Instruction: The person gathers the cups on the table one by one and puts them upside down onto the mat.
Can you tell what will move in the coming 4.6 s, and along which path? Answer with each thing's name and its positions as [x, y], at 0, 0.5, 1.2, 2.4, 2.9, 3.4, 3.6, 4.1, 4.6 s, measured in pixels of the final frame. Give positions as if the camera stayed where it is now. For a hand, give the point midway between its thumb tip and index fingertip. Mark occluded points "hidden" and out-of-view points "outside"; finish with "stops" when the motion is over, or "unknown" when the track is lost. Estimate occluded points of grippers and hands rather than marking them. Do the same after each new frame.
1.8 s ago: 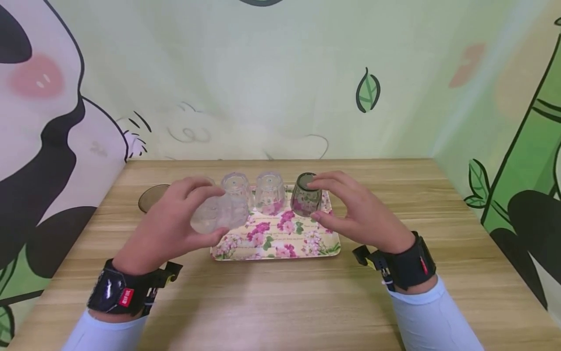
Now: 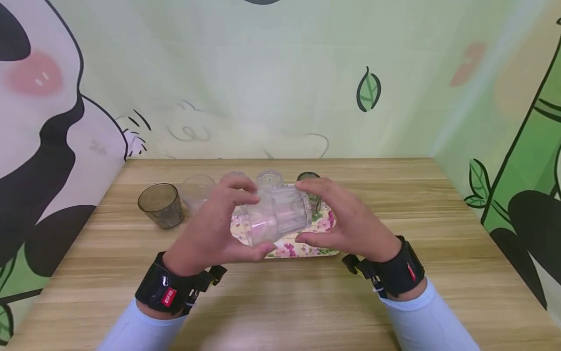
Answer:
clear faceted glass: [276, 214] [282, 214] [284, 212] [307, 213] [312, 215] [310, 217] [309, 218] [308, 222] [308, 223]
left hand: [263, 220] [267, 220] [269, 216] [261, 208] stops
right hand: [294, 211] [294, 211] [296, 208] [305, 201] [304, 200] [301, 203] [299, 206] [298, 209] [297, 211]

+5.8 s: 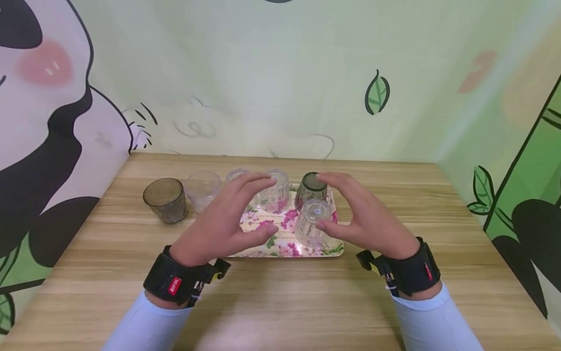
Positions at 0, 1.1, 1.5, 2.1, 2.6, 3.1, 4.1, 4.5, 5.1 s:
left hand: [273, 202] [276, 207] [275, 205] [249, 184] [235, 177] [230, 179] [221, 182] stops
right hand: [311, 200] [307, 204] [307, 203] [306, 203] [305, 205] [305, 206] stops

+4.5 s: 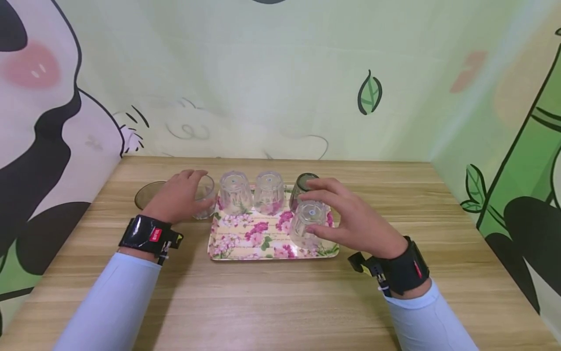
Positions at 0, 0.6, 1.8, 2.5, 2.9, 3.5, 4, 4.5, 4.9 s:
clear faceted glass: [202, 196] [203, 195] [200, 191] [199, 187] [200, 183] [206, 176] [221, 178] [246, 191] [259, 201]
left hand: [213, 185] [214, 189] [213, 190] [211, 184] [206, 182] [208, 175] [219, 177] [239, 191] [252, 202]

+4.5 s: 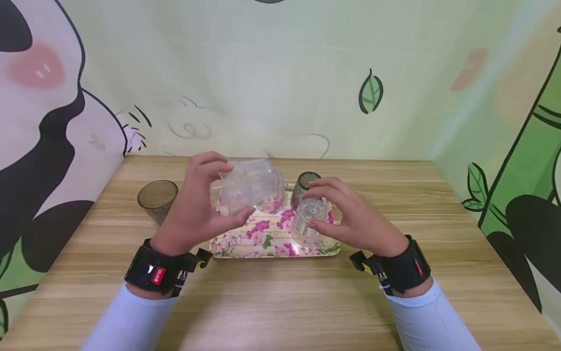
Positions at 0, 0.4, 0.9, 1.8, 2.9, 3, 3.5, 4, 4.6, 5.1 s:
clear faceted glass: [246, 186] [261, 196] [268, 201] [282, 212] [287, 211] [289, 210] [295, 213] [288, 218] [268, 220] [263, 220]
left hand: [240, 189] [253, 200] [259, 207] [270, 216] [268, 208] [260, 201] [238, 186] [234, 186] [230, 186] [235, 187]
right hand: [302, 209] [301, 207] [301, 206] [298, 209] [297, 212] [299, 211] [298, 208] [286, 212] [263, 210] [256, 208]

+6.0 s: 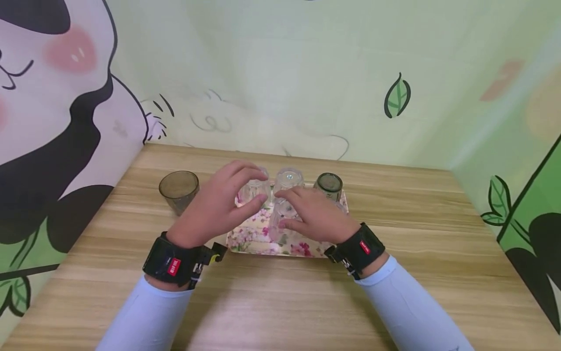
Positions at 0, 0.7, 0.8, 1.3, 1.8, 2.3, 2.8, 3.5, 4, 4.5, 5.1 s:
left hand: [265, 187] [267, 190] [269, 190] [273, 186] [279, 192] [283, 194] [290, 201] [293, 202] [292, 202] [278, 192] [252, 178]
right hand: [274, 206] [274, 207] [276, 206] [292, 198] [308, 194] [312, 194] [315, 197] [316, 201] stops

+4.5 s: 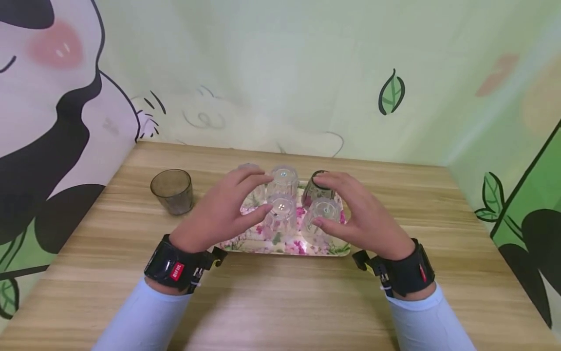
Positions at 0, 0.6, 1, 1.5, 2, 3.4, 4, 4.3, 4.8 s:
smoky brown glass: [173, 191] [173, 191] [173, 191] [173, 191] [173, 191] [184, 188] [201, 182] [216, 177] hidden
left hand: [269, 191] [244, 176] [223, 170] [205, 171] [199, 172] [194, 178] [197, 165] [204, 160] [225, 164]

